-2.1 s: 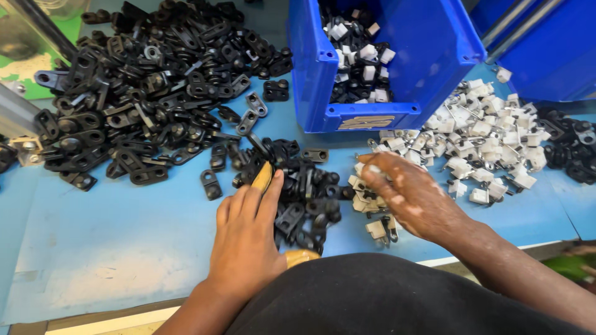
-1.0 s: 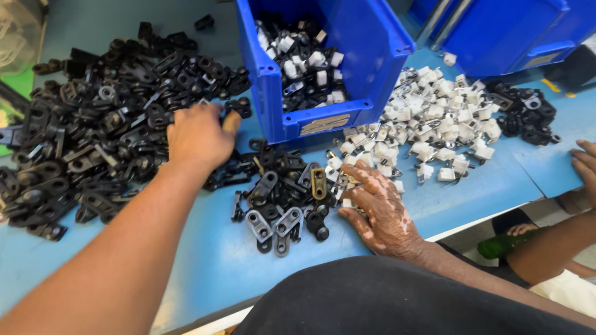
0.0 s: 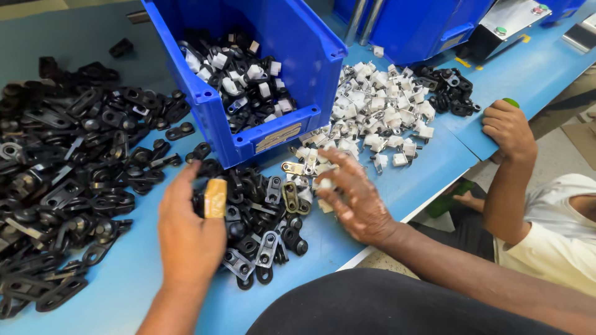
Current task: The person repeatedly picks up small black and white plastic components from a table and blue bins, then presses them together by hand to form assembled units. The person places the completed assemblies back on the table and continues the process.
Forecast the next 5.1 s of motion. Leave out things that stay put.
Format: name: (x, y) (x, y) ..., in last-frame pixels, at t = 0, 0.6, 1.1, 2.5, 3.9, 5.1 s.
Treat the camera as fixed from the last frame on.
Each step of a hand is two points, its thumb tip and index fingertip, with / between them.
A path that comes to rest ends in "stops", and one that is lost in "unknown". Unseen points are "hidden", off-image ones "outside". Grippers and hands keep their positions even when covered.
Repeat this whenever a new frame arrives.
black plastic link: hidden hidden hidden hidden (323, 199) (338, 158)
white plastic block with metal tab: hidden hidden hidden (357, 166) (345, 178) (344, 137)
left hand: (216, 192)/(196, 166) (208, 222)/(198, 181) (210, 232)/(194, 194) (167, 259)/(168, 234) (305, 198)/(315, 174) (341, 163)/(333, 123)
right hand: (319, 192)/(319, 180) (336, 160)/(335, 149) (351, 168)/(351, 165) (349, 168)/(351, 164) (351, 191)/(338, 170) (351, 146)/(336, 131)

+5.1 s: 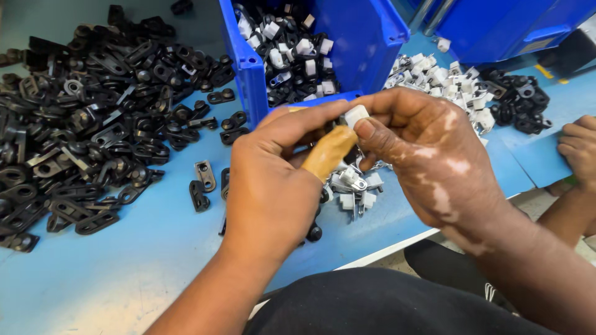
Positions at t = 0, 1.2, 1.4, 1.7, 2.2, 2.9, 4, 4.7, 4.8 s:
black plastic link: (343, 138) (370, 146) (368, 140) (365, 130) (369, 121) (361, 116) (362, 187) hidden hidden
white plastic block with metal tab: (357, 117) (394, 118) (403, 115) (392, 111) (410, 113) (380, 132) (377, 183) hidden hidden
black plastic link: hidden hidden hidden hidden hidden hidden hidden (283, 167) (305, 165)
white plastic block with metal tab: hidden hidden (393, 176) (393, 176) (393, 176) (393, 176) hidden (384, 167) (391, 150)
left hand: (345, 143)/(345, 99) (357, 127)/(374, 128) (359, 133)/(365, 130) (332, 141)/(323, 111) (355, 108)/(333, 70) (339, 130)/(329, 81) (355, 162)/(330, 119) (266, 158)/(274, 147) (286, 158)/(295, 144)
right hand: (360, 128)/(350, 111) (397, 141)/(405, 104) (402, 146)/(415, 104) (393, 140)/(413, 102) (376, 126)/(377, 107) (377, 165)/(396, 122) (364, 211)/(367, 165) (381, 180)/(381, 165) (388, 158)/(385, 146)

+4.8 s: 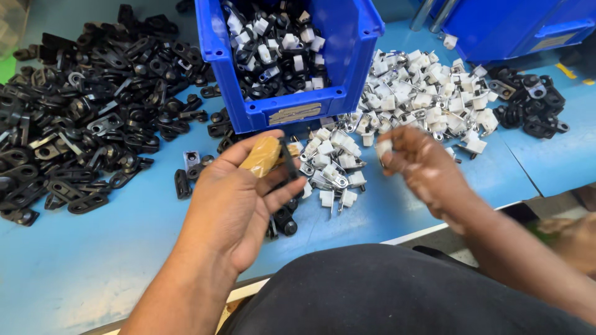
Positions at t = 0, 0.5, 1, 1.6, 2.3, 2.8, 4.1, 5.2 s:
black plastic link: (289, 158) (326, 118) (335, 109) (330, 152) (349, 115) (365, 82) (347, 102) hidden
white plastic block with metal tab: (384, 149) (365, 114) (354, 98) (364, 110) (406, 71) (426, 66) (354, 119) hidden
left hand: (269, 150)/(280, 137) (302, 136)/(326, 121) (332, 136)/(336, 97) (333, 107)/(331, 95) (352, 94)/(345, 56) (336, 80)/(330, 46) (323, 140)/(311, 91) (240, 163)/(232, 142)
right hand: (379, 156)/(377, 145) (367, 130)/(368, 98) (355, 118)/(352, 94) (341, 140)/(368, 89) (374, 94)/(404, 70) (391, 82)/(399, 60) (326, 157)/(379, 100) (321, 159)/(326, 149)

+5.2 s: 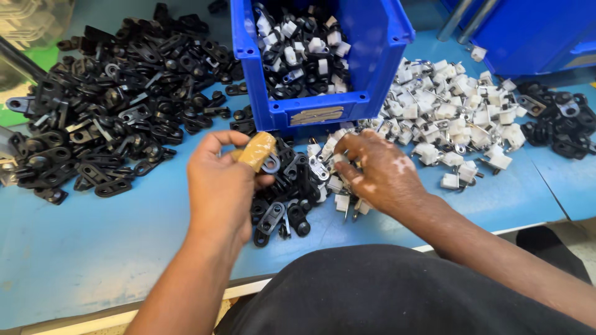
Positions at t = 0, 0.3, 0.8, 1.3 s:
black plastic link: (270, 163) (319, 161) (324, 151) (326, 136)
white plastic block with metal tab: (341, 158) (335, 142) (343, 123) (345, 128)
left hand: (255, 160)/(249, 139) (305, 154)/(306, 144) (302, 135)/(316, 127) (314, 127)/(333, 123)
right hand: (335, 162)/(340, 152) (347, 146)/(331, 138) (350, 137)/(347, 114) (346, 137)/(342, 111)

